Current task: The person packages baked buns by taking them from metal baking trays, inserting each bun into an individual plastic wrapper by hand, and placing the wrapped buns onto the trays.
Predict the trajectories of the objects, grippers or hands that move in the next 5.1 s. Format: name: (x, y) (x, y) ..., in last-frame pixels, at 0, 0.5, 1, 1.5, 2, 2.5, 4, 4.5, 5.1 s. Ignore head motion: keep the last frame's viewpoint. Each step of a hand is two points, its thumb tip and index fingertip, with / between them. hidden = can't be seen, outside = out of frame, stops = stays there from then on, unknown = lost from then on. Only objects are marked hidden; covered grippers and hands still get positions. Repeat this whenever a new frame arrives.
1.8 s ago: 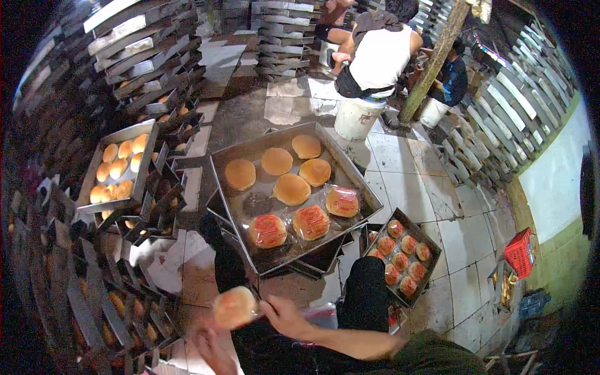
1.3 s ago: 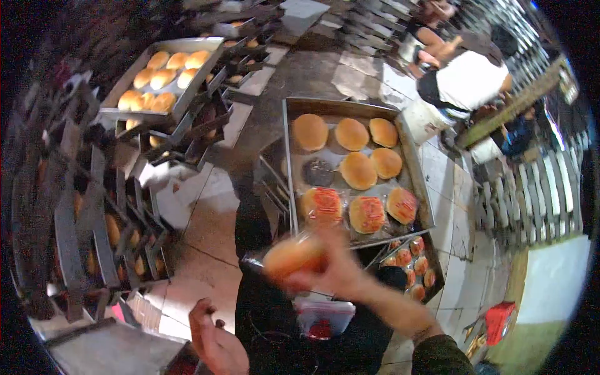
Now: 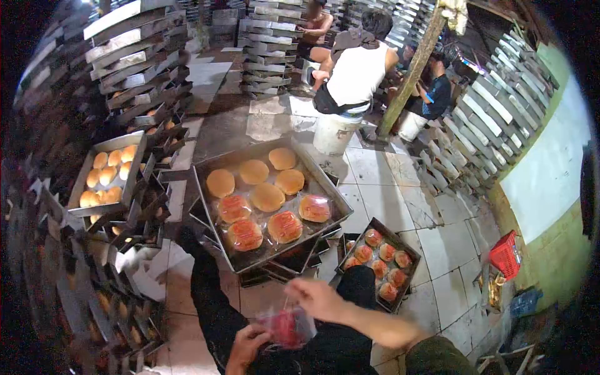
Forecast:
round golden bun: (267, 197) (267, 197) (269, 201) (280, 272) (288, 299) (272, 300) (200, 302) (209, 307) (209, 295)
clear plastic wrapper with red print: (284, 324) (230, 279) (205, 296) (247, 304) (229, 311) (226, 294) (205, 306) (209, 309) (209, 296)
left hand: (272, 334)/(272, 328) (226, 291)/(226, 295) (220, 288)/(225, 285) (239, 292)/(238, 291) (219, 310)/(216, 310) (233, 324)/(217, 305) (171, 302)/(182, 283) (189, 316)/(194, 293) (187, 294)/(199, 275)
right hand: (289, 290)/(287, 285) (264, 175)/(271, 174) (257, 194)/(263, 187) (280, 259)/(278, 252) (295, 290)/(284, 275) (281, 311)/(288, 285) (266, 318)/(263, 301) (290, 361)/(291, 347) (268, 326)/(265, 313)

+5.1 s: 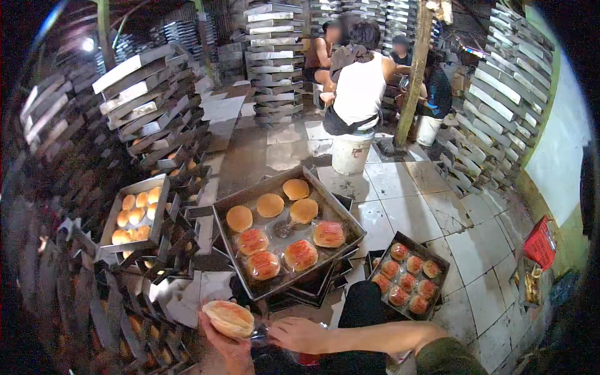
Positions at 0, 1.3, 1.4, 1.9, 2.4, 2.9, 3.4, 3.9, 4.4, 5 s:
round golden bun: (229, 318) (270, 369) (268, 370) (260, 357) (277, 274) (276, 225) stops
clear plastic wrapper with red print: (232, 320) (271, 366) (268, 368) (260, 357) (277, 274) (276, 224) stops
clear plastic wrapper with red print: hidden hidden hidden hidden hidden hidden hidden hidden (287, 335) (270, 293)
left hand: (199, 314)/(211, 299) (230, 357)/(235, 359) (238, 359)/(242, 362) (242, 370)/(243, 368) (211, 356)/(209, 348) (216, 348)/(222, 345) (248, 347)/(250, 343) (258, 346)/(259, 343) (270, 347)/(274, 342) (248, 300)/(254, 295)
right hand: (273, 343)/(271, 331) (274, 343)/(273, 340) (273, 348)/(274, 347) (278, 348)/(283, 352) (253, 281)/(249, 243) (293, 341)/(288, 334) (309, 353)/(299, 345) (306, 354)/(296, 345) (281, 303)/(289, 294) (274, 255)/(278, 258)

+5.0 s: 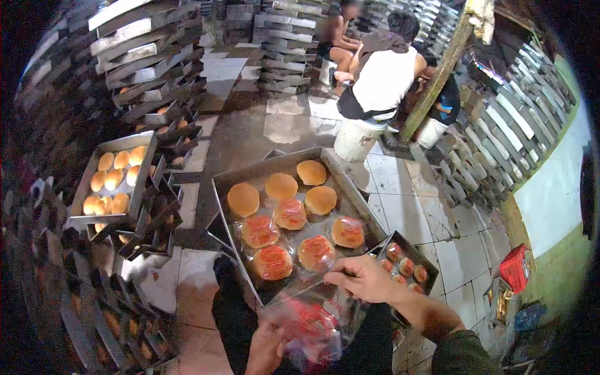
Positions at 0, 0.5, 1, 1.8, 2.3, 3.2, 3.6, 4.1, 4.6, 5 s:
round golden bun: (321, 200) (321, 200) (313, 200) (358, 318) (288, 333) (255, 334) (208, 335) (250, 334) (291, 331) outside
clear plastic wrapper with red print: (311, 317) (298, 294) (279, 291) (301, 280) (268, 324) (245, 325) (211, 331) (242, 326) (283, 327) (267, 372)
left hand: (276, 320)/(279, 311) (283, 302)/(285, 303) (256, 287)/(264, 287) (314, 342)/(287, 322) (264, 341)/(291, 327) (236, 358)/(251, 334) (189, 354)/(196, 331) (235, 361)/(250, 337) outside/(277, 364) outside
right hand: (329, 275)/(330, 277) (364, 188)/(359, 203) (304, 196)/(320, 178) (389, 347)/(397, 311) outside/(309, 360) outside/(336, 369) outside (329, 373)/(327, 365) (321, 362)/(320, 325) (283, 367)/(280, 360)

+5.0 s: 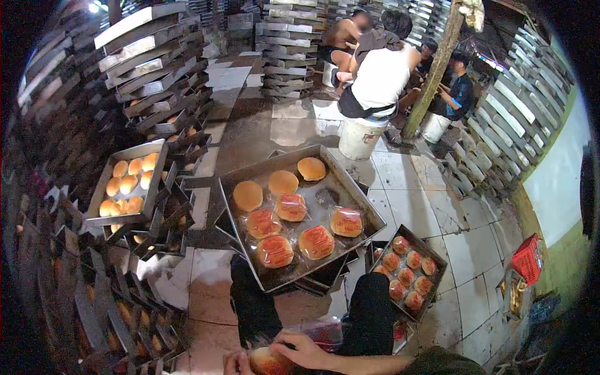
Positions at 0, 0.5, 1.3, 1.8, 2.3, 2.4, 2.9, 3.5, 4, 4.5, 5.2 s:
round golden bun: (269, 361) (254, 345) (283, 256) (323, 190) stops
clear plastic wrapper with red print: (269, 359) (252, 343) (283, 256) (323, 190) stops
clear plastic wrapper with red print: hidden hidden hidden hidden hidden hidden (321, 345) (316, 330) (315, 315) (259, 292) (232, 290)
left hand: (245, 358)/(242, 354) (230, 341)/(231, 333) (217, 367)/(217, 358) (251, 352)/(247, 346) (274, 343)/(273, 340) (282, 341)/(279, 339) (312, 340)/(302, 325) (303, 348)/(288, 338) (293, 326)/(290, 325) (255, 297)/(258, 291) (241, 295)/(247, 293)
right hand: (278, 346)/(276, 340) (268, 326)/(271, 324) (290, 262)/(279, 236) (311, 353)/(301, 344) (322, 349)/(311, 340) (322, 348)/(313, 336) (326, 328)/(325, 322) (329, 300)/(330, 296) (331, 270)/(334, 274) (313, 195)/(318, 164) (231, 193)/(244, 184)

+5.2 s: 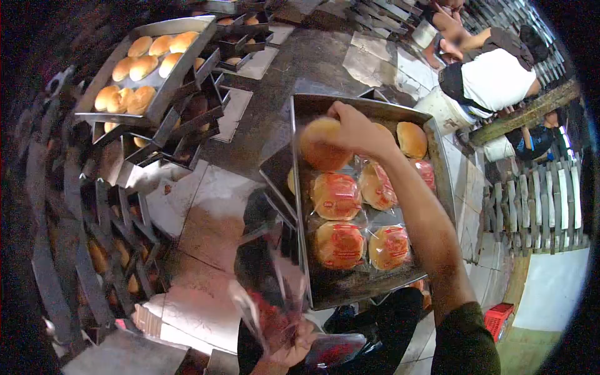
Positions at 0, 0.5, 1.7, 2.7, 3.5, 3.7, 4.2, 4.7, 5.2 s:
round golden bun: (324, 143) (423, 332) (314, 331) (287, 363) (289, 372) (284, 369) (270, 348) outside (268, 336)
clear plastic wrapper with red print: (269, 305) (327, 320) (285, 290) (262, 318) (278, 353) (276, 349) (263, 333) (275, 365) (265, 328)
left hand: (282, 315)/(293, 318) (330, 353)/(329, 346) (293, 356)/(326, 328) outside outside outside (254, 371)/(253, 366) outside outside
right hand: (312, 136)/(331, 125) (460, 334)/(444, 312) outside outside outside outside/(313, 364) (308, 361)/(307, 348) outside outside/(322, 374)

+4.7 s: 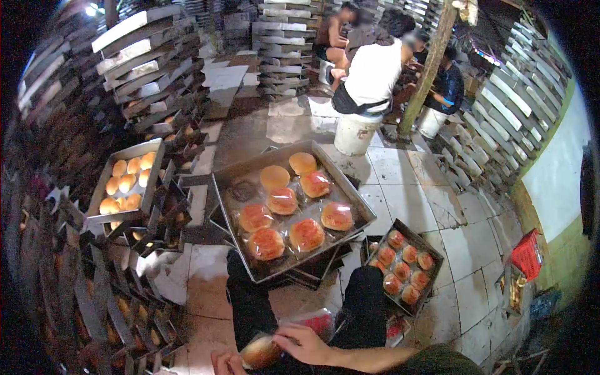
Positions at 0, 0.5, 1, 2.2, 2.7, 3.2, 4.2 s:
round golden bun: (261, 352) (252, 331) (279, 268) (242, 185) stops
round golden bun: (275, 178) (275, 178) (275, 178) (275, 178) (275, 178) (275, 178) (263, 171)
clear plastic wrapper with red print: (261, 352) (252, 331) (278, 266) (242, 185) stops
clear plastic wrapper with red print: hidden hidden hidden (301, 336) (284, 313) (276, 294) (240, 269)
left hand: (238, 359)/(238, 359) (222, 349)/(214, 348) (196, 348)/(202, 345) (305, 336)/(302, 325) (258, 312)/(257, 314) (263, 312)/(259, 316) (234, 285)/(241, 287)
right hand: (278, 343)/(278, 336) (274, 326)/(280, 332) (243, 280)/(246, 229) (306, 323)/(308, 311) (301, 298)/(299, 291) (304, 269)/(307, 266) (261, 168)/(265, 166)

